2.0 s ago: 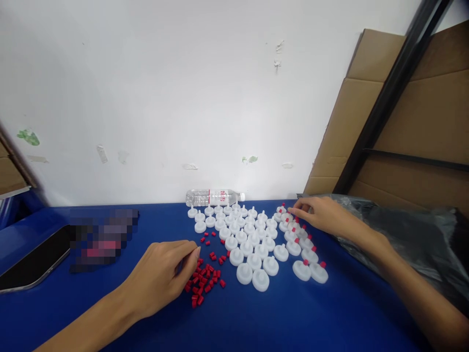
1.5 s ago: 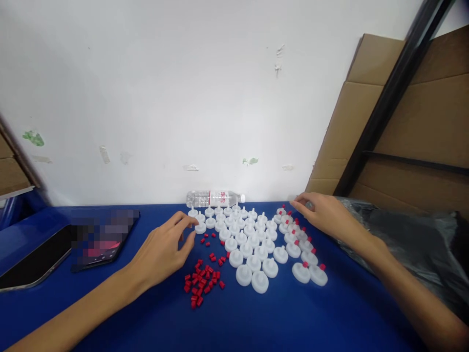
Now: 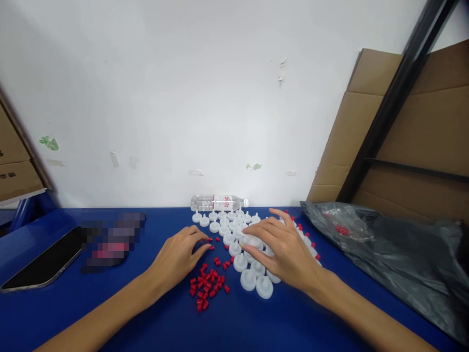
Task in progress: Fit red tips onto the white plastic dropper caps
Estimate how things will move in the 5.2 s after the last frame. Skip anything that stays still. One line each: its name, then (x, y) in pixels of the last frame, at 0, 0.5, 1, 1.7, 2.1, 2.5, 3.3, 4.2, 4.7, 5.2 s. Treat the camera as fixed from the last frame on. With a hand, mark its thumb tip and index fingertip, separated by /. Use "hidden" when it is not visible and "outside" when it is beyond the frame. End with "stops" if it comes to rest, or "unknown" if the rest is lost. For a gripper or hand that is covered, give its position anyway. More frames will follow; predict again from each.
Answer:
white plastic dropper cap: (251, 242) (244, 249) (241, 262) (241, 277) (264, 244) (283, 219) (309, 245) hidden hidden hidden
small red tip: hidden (205, 238) (228, 261) (227, 267) (228, 265) (275, 217) (308, 235) hidden hidden hidden
left hand: (208, 244)/(209, 243) (208, 239)/(214, 237) (224, 260)/(229, 259) (219, 271)/(230, 274) (219, 273)/(222, 292) (208, 275)/(222, 264) (197, 271)/(222, 256) (207, 249)/(215, 249) (210, 258)/(209, 266) (210, 255)/(208, 259)
right hand: (247, 244)/(244, 236) (244, 254)/(238, 242) (240, 271)/(232, 250) (240, 281)/(231, 272) (237, 283)/(226, 272) (276, 221)/(277, 217) (307, 241)/(308, 244) (300, 223)/(301, 228) (287, 229)/(288, 236) (252, 281)/(251, 271)

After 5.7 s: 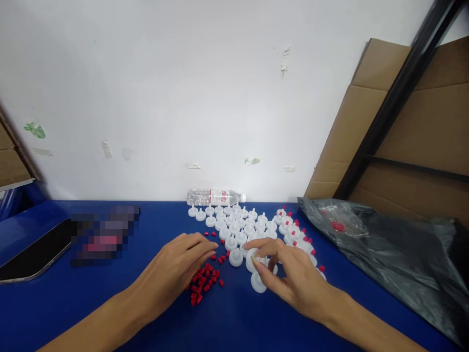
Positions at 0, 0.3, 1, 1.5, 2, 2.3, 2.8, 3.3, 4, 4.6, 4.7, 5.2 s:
white plastic dropper cap: (255, 261) (251, 272) (242, 276) (243, 268) (243, 281) (279, 251) (312, 243) (310, 254) stops
small red tip: hidden hidden hidden hidden (228, 277) (265, 256) (308, 231) (307, 244) (308, 250) stops
left hand: (209, 252)/(219, 251) (223, 274)/(235, 267) (226, 279)/(236, 276) (225, 272)/(232, 274) (221, 282)/(229, 296) (213, 275)/(232, 270) (211, 275)/(227, 278) (213, 279)/(227, 281) (213, 281)/(227, 285) (214, 281)/(227, 286) stops
right hand: (257, 265)/(257, 263) (247, 277)/(239, 272) (244, 286)/(226, 266) (249, 284)/(229, 271) (254, 286)/(225, 286) (271, 248)/(258, 243) (303, 235)/(309, 238) (307, 247)/(315, 254) (309, 253)/(314, 260) (306, 263)/(296, 243) (308, 270)/(289, 234) (302, 272)/(289, 246)

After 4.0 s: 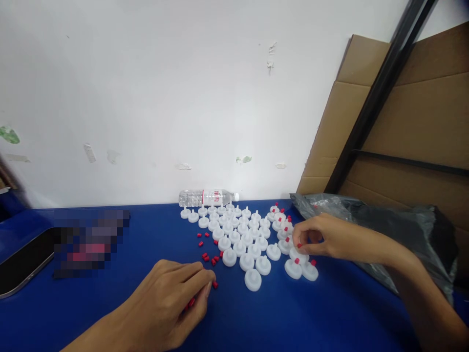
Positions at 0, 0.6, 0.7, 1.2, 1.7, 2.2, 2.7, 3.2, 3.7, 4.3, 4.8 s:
left hand: (203, 285)/(218, 288) (204, 284)/(218, 288) (204, 285)/(218, 289) (206, 286)/(219, 289) (205, 285)/(220, 288) (205, 286)/(221, 288) (206, 284)/(220, 288) (205, 283)/(221, 285) (182, 255)/(198, 235) (189, 241)/(203, 232) (190, 239)/(192, 241)
right hand: (300, 249)/(305, 256) (297, 259)/(287, 240) (299, 266)/(281, 231) (294, 268)/(281, 243) (286, 264)/(280, 247) (293, 268)/(282, 243) (301, 264)/(283, 231) (314, 267)/(287, 229) (273, 238)/(268, 234) (250, 321)/(245, 284) (248, 312)/(253, 277)

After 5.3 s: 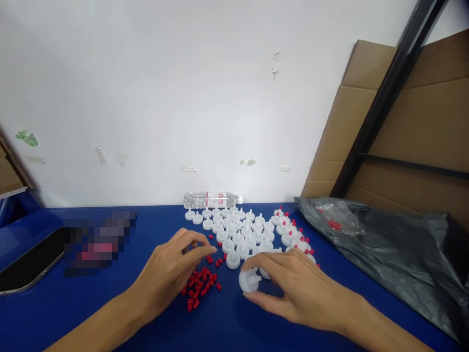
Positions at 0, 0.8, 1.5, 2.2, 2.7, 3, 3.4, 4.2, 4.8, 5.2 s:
white plastic dropper cap: (249, 282) (243, 292) (240, 287) (257, 250) (272, 198) (270, 209) stops
small red tip: hidden hidden (228, 282) (245, 247) (270, 193) (269, 202) stops
white plastic dropper cap: (190, 215) (190, 215) (190, 215) (190, 215) (190, 215) (190, 215) (190, 215) (188, 215) (224, 248) (236, 249)
left hand: (197, 251)/(216, 250) (224, 288)/(237, 290) (225, 280)/(230, 289) (206, 270)/(221, 264) (195, 247)/(206, 241) (195, 248)/(208, 243) (189, 238)/(198, 231) (186, 217)/(191, 209) (218, 247)/(215, 253) (210, 233)/(219, 233)
right hand: (253, 297)/(245, 276) (240, 312)/(234, 288) (241, 300)/(232, 282) (255, 247)/(245, 239) (267, 196)/(271, 198) (268, 207)/(266, 203) (268, 202)/(268, 200) (249, 227)/(249, 229) (226, 275)/(221, 239) (233, 259)/(229, 240)

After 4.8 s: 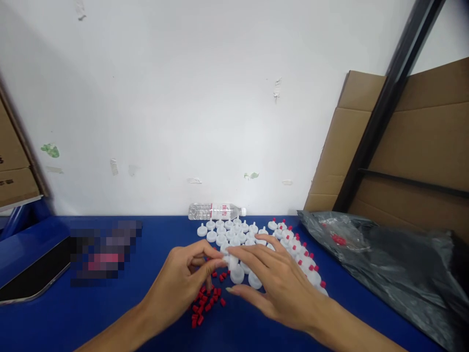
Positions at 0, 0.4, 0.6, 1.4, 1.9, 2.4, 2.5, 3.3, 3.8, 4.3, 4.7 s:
white plastic dropper cap: (231, 261) (243, 262) (247, 257) (242, 266) (243, 264) (240, 274) (239, 273) (284, 189) (282, 216) stops
small red tip: (215, 249) (215, 249) (215, 249) (222, 256) (227, 262) (226, 273) (224, 272) (283, 184) (282, 208) (284, 212) hidden
left hand: (225, 260)/(222, 266) (217, 245)/(224, 246) (214, 244)/(221, 247) (209, 242)/(218, 240) (230, 263)/(231, 265) (217, 275)/(221, 291) (216, 277)/(219, 293) (205, 262)/(201, 278) (207, 262)/(203, 274) (209, 269)/(205, 282) (210, 272)/(205, 285)
right hand: (233, 288)/(229, 251) (239, 272)/(235, 252) (244, 265)/(241, 249) (242, 275)/(236, 255) (243, 278)/(236, 256) (241, 288)/(235, 261) (240, 288)/(234, 261) (277, 187)/(280, 189) (279, 211)/(279, 208) (277, 218)/(277, 216) (277, 219)/(277, 216)

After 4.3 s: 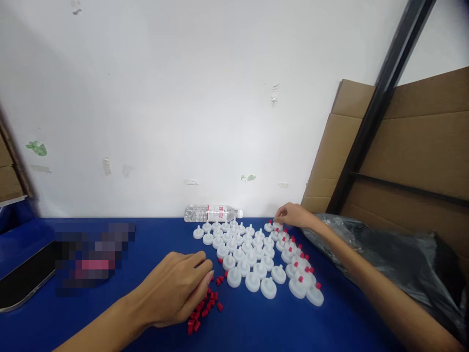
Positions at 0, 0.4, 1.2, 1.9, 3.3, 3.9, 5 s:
white plastic dropper cap: (279, 221) (279, 222) hidden hidden (280, 232) stops
small red tip: (281, 214) hidden hidden hidden (283, 226) stops
white plastic dropper cap: (198, 233) (198, 233) (198, 233) (198, 233) (242, 255) (245, 263) (233, 279)
small red tip: (207, 262) (207, 262) (207, 262) (207, 262) (207, 262) (205, 254) (224, 279)
left hand: (207, 273)/(202, 287) (208, 277)/(202, 290) (208, 277)/(203, 290) (190, 239)/(199, 221) (209, 263)/(212, 259) (209, 259)/(215, 251) (223, 278)/(224, 297)
right hand: (274, 220)/(274, 218) (274, 221)/(273, 218) (264, 223)/(264, 219) (265, 227)/(263, 235) (240, 266)/(237, 245) (240, 271)/(238, 261) (239, 296)/(234, 289)

